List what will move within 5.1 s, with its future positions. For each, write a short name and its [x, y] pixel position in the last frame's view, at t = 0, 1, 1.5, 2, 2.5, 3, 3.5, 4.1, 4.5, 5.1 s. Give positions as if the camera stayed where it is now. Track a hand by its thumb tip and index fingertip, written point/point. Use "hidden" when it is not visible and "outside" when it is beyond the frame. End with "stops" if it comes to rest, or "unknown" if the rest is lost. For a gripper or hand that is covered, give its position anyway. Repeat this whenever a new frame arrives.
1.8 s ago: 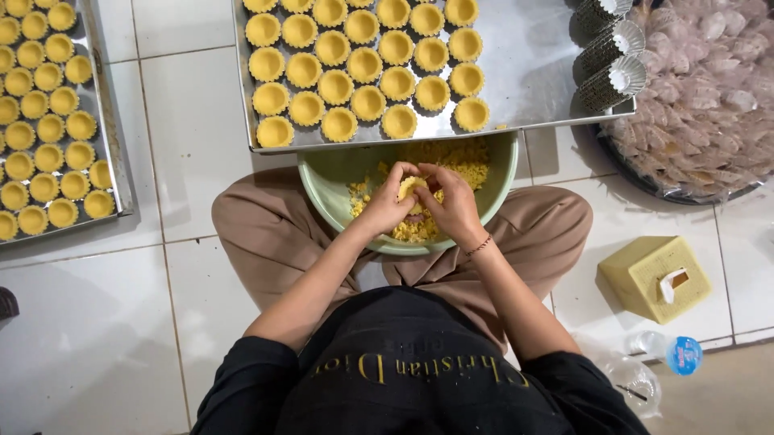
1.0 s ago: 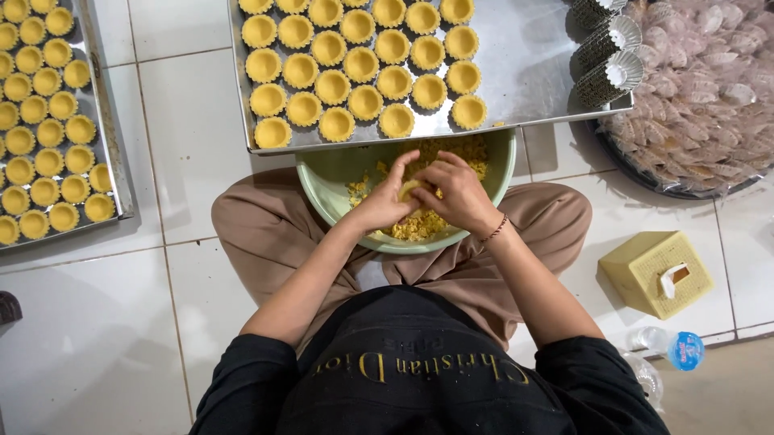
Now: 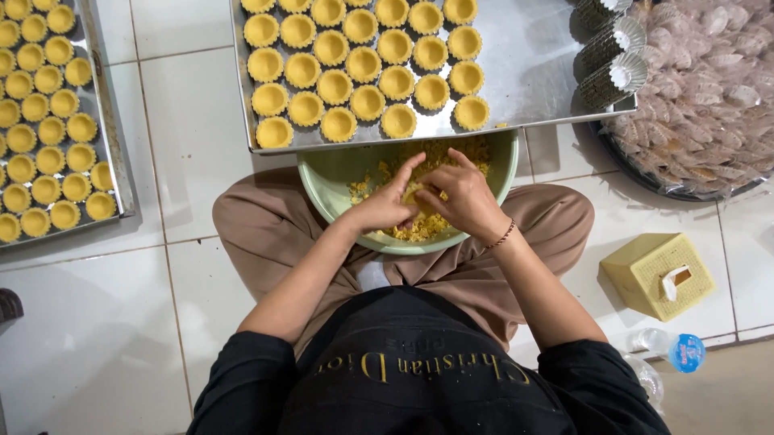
fluted tart mold lined with yellow dough: [414, 193] [416, 190] [415, 185] [426, 194] [421, 188] [435, 188] [435, 182] [433, 181] [437, 188] [436, 181]
left hand: [411, 208]/[423, 155] [385, 151]/[426, 149] [393, 145]/[422, 155] [431, 202]/[437, 150] [401, 165]/[430, 159] [435, 200]/[428, 140] [422, 178]/[424, 134] [382, 149]/[423, 138] [436, 199]/[426, 132] [400, 157]/[431, 155]
right hand: [419, 192]/[424, 184] [424, 214]/[415, 157] [413, 187]/[416, 151] [426, 189]/[432, 176] [427, 177]/[415, 133] [433, 184]/[437, 168] [436, 179]/[445, 164] [413, 209]/[430, 149] [432, 191]/[437, 169] [431, 202]/[431, 154]

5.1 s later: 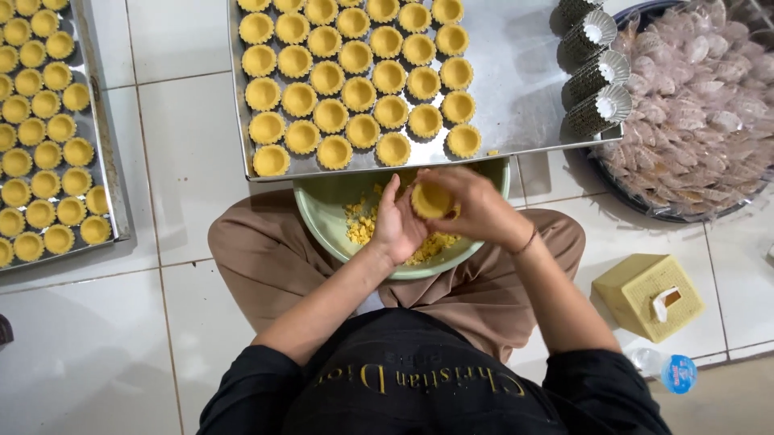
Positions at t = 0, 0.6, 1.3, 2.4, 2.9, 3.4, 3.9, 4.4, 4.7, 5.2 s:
fluted tart mold lined with yellow dough: [432, 198] outside outside outside stops
left hand: [397, 174]/[426, 172] [376, 240]/[375, 220] [377, 230]/[375, 211] [375, 226]/[370, 208] [370, 226]/[371, 205] [357, 211]/[368, 206] [357, 216]/[368, 212] [356, 211]/[367, 207] [365, 204]/[363, 193] [392, 178]/[382, 169]
right hand: [427, 219]/[426, 171] [474, 4]/outside outside [410, 3]/outside [413, 72]/[408, 39] [372, 208]/[384, 212] [369, 221]/[375, 224] [363, 240]/[381, 248] [371, 248]/[382, 251] [379, 193]/[375, 207]

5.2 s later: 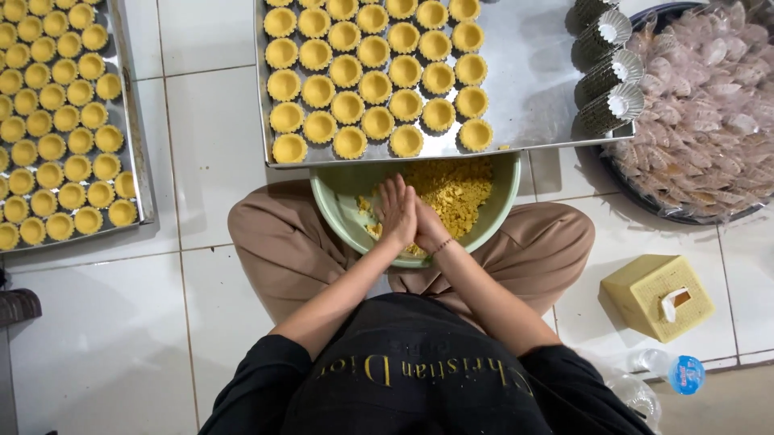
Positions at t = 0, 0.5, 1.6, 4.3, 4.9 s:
lump of yellow dough: hidden hidden hidden [417, 228] [437, 199]
left hand: [408, 183]/[398, 173] [394, 170]/[380, 174] [358, 219]/[345, 214] [392, 179]/[375, 176] [384, 189]/[384, 181]
right hand: [394, 197]/[389, 210] [380, 237]/[385, 232] [383, 283]/[395, 287] [414, 211]/[404, 211] [429, 183]/[435, 198]

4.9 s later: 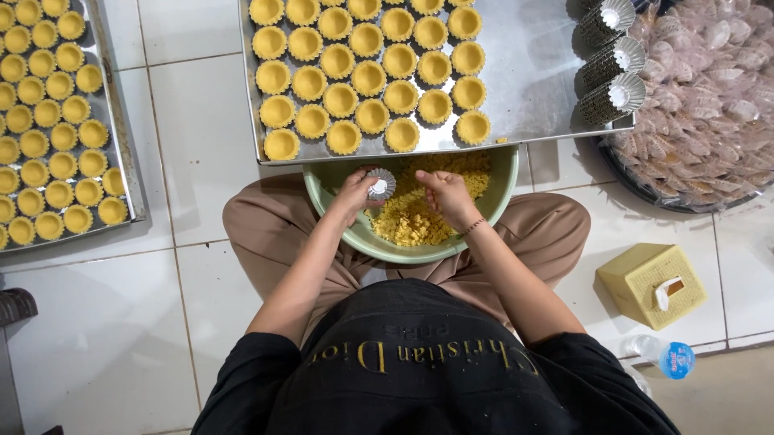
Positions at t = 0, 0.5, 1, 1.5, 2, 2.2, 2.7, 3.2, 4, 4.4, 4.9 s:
fluted metal tart mold: [380, 184] [404, 193] [407, 189] [407, 194] [409, 196] [412, 193] [418, 190] [424, 187] stops
lump of yellow dough: [429, 188] [410, 192] [409, 190] [407, 192] [409, 197] [412, 193] hidden hidden hidden hidden hidden
left hand: [376, 179]/[376, 171] [394, 177]/[406, 172] [396, 190]/[405, 169] [407, 202]/[410, 172] [405, 211]/[415, 170] [406, 211]/[417, 163] [407, 207]/[429, 153] [407, 197]/[421, 168] [414, 193]/[419, 162] [416, 197]/[424, 169] [414, 197]/[424, 168]
right hand: [421, 172]/[428, 187] [400, 203]/[402, 180] [415, 190]/[412, 183] [406, 197]/[405, 191] [414, 201]/[405, 186] [418, 202]/[413, 189] [423, 202]/[426, 198] [425, 190]/[420, 185] [426, 183]/[426, 185] stops

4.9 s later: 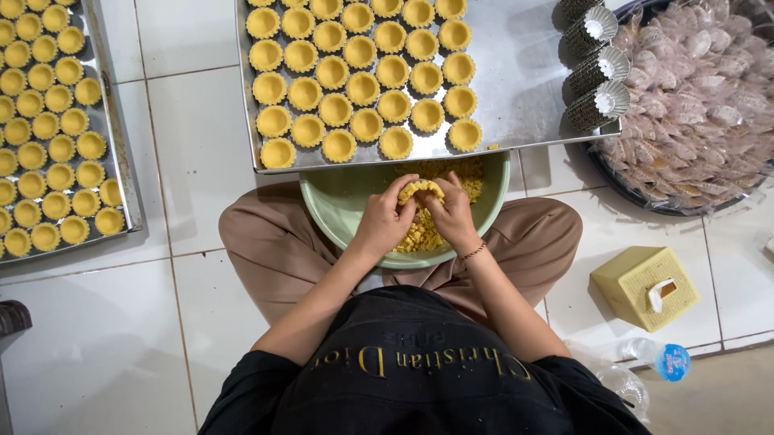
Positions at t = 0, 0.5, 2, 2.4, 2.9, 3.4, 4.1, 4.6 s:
fluted metal tart mold: [421, 191] [417, 192] [421, 192] [419, 197] [425, 191] [416, 199] [414, 208] [409, 206]
left hand: [410, 203]/[421, 175] [407, 204]/[414, 168] [412, 201]/[417, 152] [410, 203]/[411, 149] [416, 201]/[410, 144] [412, 205]/[415, 177] [412, 213]/[413, 187] [406, 207]/[412, 191]
right hand: [420, 191]/[423, 196] [419, 191]/[417, 196] [423, 190]/[422, 194] [426, 192]/[426, 197] [423, 190]/[425, 196] [429, 192]/[439, 183] [416, 207]/[425, 180] [435, 188]/[439, 165]

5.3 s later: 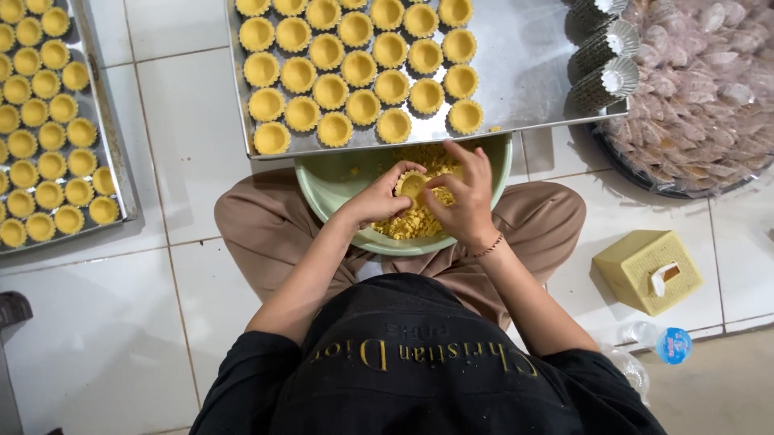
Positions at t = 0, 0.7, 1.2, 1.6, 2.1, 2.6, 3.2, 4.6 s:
left hand: [404, 204]/[419, 175] [404, 209]/[420, 180] [408, 209]/[417, 174] [412, 214]/[420, 175] [404, 194]/[409, 172] [407, 203]/[413, 182] [412, 208]/[418, 184] [410, 212]/[417, 198]
right hand: [425, 188]/[432, 189] [416, 188]/[426, 191] [417, 194]/[426, 197] [416, 188]/[423, 192] [460, 188]/[453, 167] [425, 186]/[435, 156] [415, 221]/[416, 173] [403, 222]/[405, 176]

